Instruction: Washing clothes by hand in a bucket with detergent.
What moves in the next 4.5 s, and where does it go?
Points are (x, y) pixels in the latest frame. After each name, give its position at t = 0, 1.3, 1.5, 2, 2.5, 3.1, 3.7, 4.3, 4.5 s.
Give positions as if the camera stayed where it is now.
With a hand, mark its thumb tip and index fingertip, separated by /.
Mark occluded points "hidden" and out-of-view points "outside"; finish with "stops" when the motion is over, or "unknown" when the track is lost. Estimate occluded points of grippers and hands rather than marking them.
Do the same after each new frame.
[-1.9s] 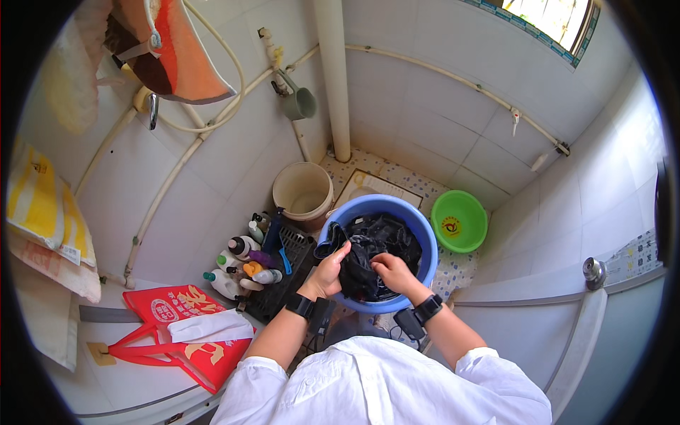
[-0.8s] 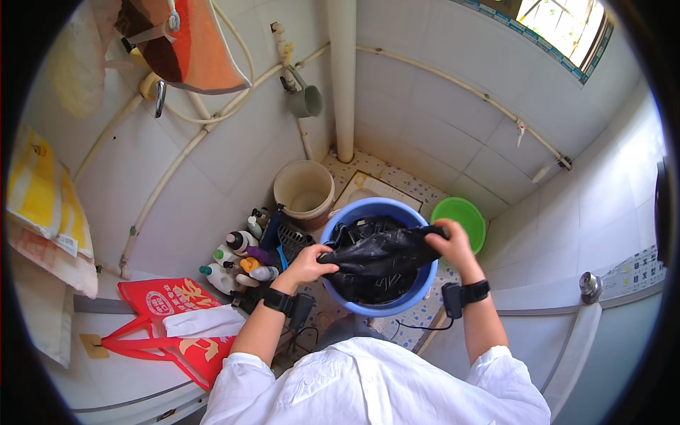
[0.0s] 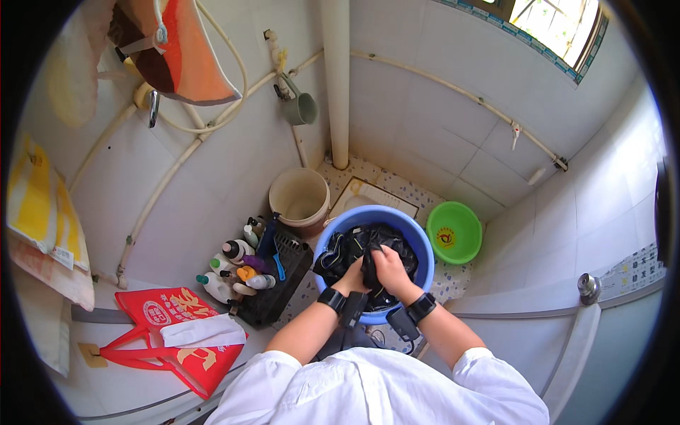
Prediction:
black garment: (361, 258) (360, 261) (362, 263) (375, 262) (363, 260) (366, 257) (367, 257) (369, 263) (356, 265)
left hand: (374, 242)/(388, 251) (373, 259)/(384, 261) (386, 263)/(395, 269) (372, 247)/(380, 249) (383, 262)/(393, 267) (384, 257)/(389, 252) (377, 254)/(387, 260) (381, 264)/(380, 267) (383, 278)/(382, 276)
right hand: (373, 249)/(370, 252) (366, 263)/(368, 262) (382, 245)/(391, 251) (398, 237)/(406, 233) (377, 247)/(383, 258) (396, 251)/(389, 249) (383, 243)/(387, 251) (393, 264)/(398, 247) (376, 285)/(373, 253)

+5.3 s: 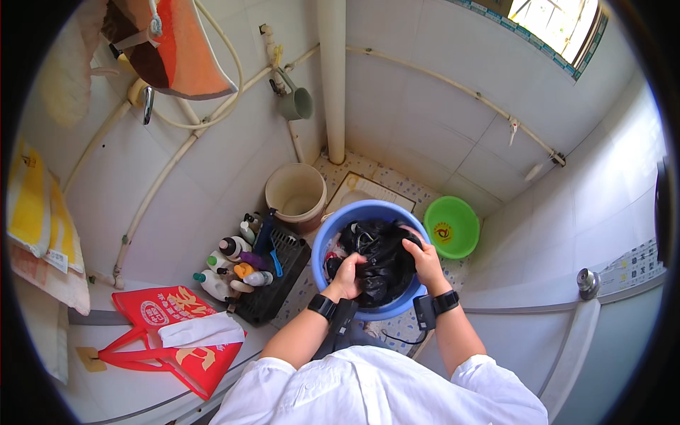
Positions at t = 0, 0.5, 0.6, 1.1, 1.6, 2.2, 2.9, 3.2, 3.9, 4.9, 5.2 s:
black garment: (380, 263) (380, 266) (383, 273) (382, 272) (369, 275) (377, 272) (372, 268) (365, 271) stops
left hand: (365, 250)/(378, 248) (389, 266)/(390, 264) (382, 274)/(383, 267) (370, 284)/(371, 265) (367, 252)/(383, 260) (375, 253)/(384, 263) (352, 265)/(355, 268) (368, 261)/(374, 268) (358, 251)/(365, 260) (370, 260)/(382, 262) (351, 248)/(356, 250)
right hand: (402, 239)/(401, 237) (387, 266)/(389, 259) (395, 259)/(390, 251) (386, 262)/(383, 257) (373, 250)/(371, 258) (383, 249)/(389, 247) (392, 253)/(390, 253) (365, 258)/(373, 261) (370, 264)/(371, 247) (374, 257)/(381, 259) (374, 275)/(379, 266)

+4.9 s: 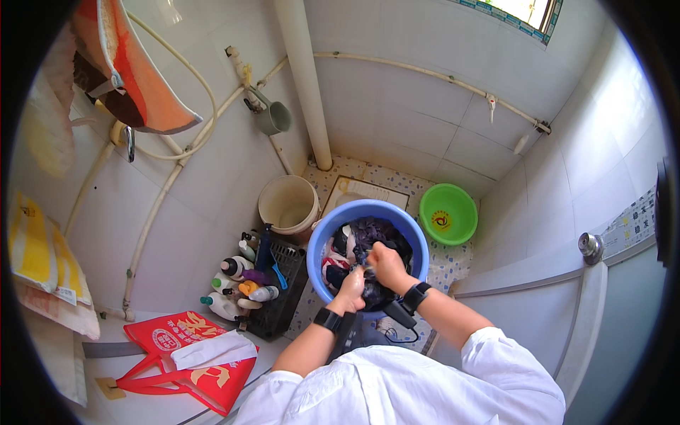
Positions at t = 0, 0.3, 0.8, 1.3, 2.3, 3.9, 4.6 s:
left hand: (369, 259)/(381, 260) (348, 249)/(354, 251) (353, 251)/(361, 255) (356, 257)/(370, 264) (362, 271)/(355, 268) (323, 262)/(314, 251) (354, 257)/(364, 259)
right hand: (372, 255)/(379, 256) (374, 272)/(379, 263) (372, 247)/(372, 255) (361, 253)/(366, 264) (385, 288)/(387, 270) (384, 293)/(392, 287) (353, 246)/(361, 256)

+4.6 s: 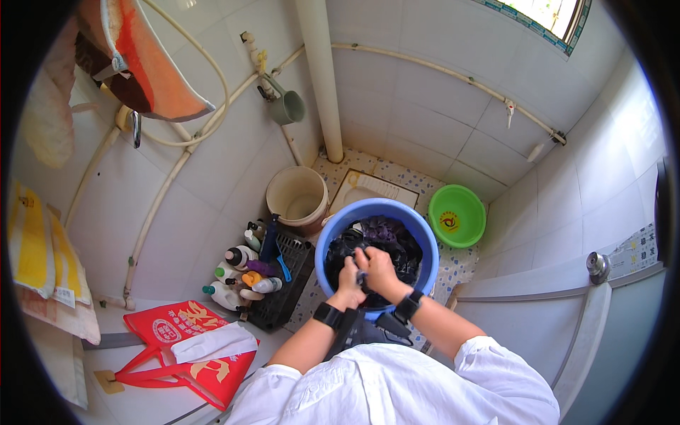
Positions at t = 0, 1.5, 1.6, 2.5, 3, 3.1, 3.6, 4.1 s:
black garment: (363, 268) (372, 270) (373, 271) (374, 268) (374, 265) (371, 261) (370, 268) (375, 247)
left hand: (360, 256)/(370, 258) (362, 244)/(374, 253) (364, 250)/(372, 262) (379, 262)/(383, 253) (363, 266)/(355, 253) (365, 283)/(352, 254) (362, 282)/(364, 263) (358, 238)/(374, 241)
right hand: (361, 246)/(369, 255) (371, 255)/(374, 262) (369, 259)/(375, 262) (374, 243)/(376, 238) (388, 241)/(399, 220) (373, 274)/(378, 241) (383, 275)/(377, 262) (389, 244)/(382, 232)

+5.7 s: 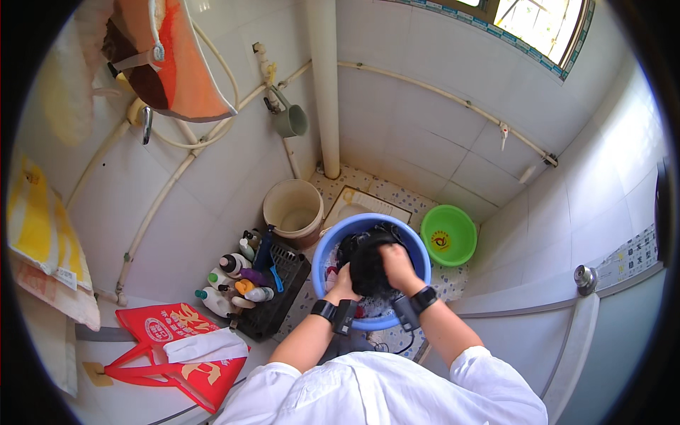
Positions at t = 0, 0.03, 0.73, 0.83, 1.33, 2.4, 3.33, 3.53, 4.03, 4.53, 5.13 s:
black garment: (369, 263) (367, 263) (380, 261) (382, 257) (374, 255) (363, 267) (374, 276) (368, 271) (376, 275) (375, 279) (370, 278)
left hand: (359, 263)/(364, 260) (362, 262)/(368, 261) (360, 227)/(371, 233) (340, 225)/(350, 228) (337, 226)/(343, 224) (296, 240)/(294, 240) (311, 259)/(320, 256) (311, 242)/(335, 243) (374, 266)/(383, 270) (356, 263)/(358, 257) (323, 271)/(334, 264)
right hand: (379, 245)/(372, 244) (376, 251)/(372, 247) (400, 250)/(402, 249) (418, 246)/(418, 245) (390, 280)/(389, 270) (437, 248)/(436, 247) (428, 294)/(431, 280) (420, 270)/(410, 256) (369, 262)/(376, 265) (393, 260)/(391, 270) (403, 296)/(407, 291)

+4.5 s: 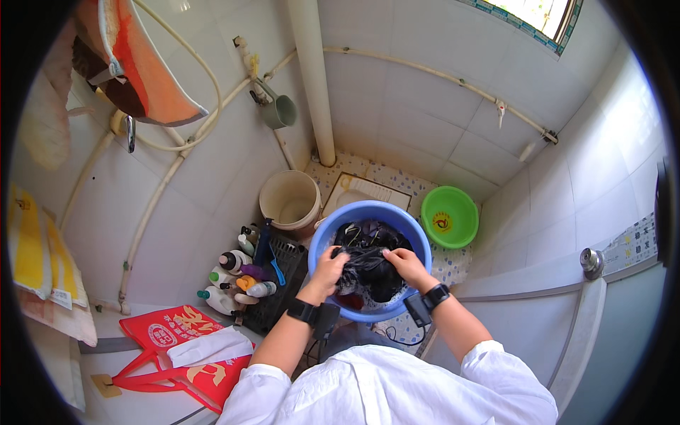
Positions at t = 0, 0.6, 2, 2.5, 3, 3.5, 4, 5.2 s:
black garment: (370, 268) (365, 268) (363, 267) (366, 263) (369, 265) (366, 269) (368, 280) (369, 250)
left hand: (347, 254)/(350, 247) (313, 265)/(325, 257) (304, 272)/(318, 262) (355, 257)/(366, 265) (359, 251)/(363, 244) (347, 277)/(352, 248) (352, 284)/(358, 273) (324, 240)/(344, 240)
right hand: (386, 247)/(386, 257) (401, 283)/(405, 277) (421, 257)/(409, 243) (356, 249)/(365, 256) (373, 231)/(366, 239) (377, 286)/(376, 257) (378, 292)/(382, 284) (393, 235)/(380, 217)

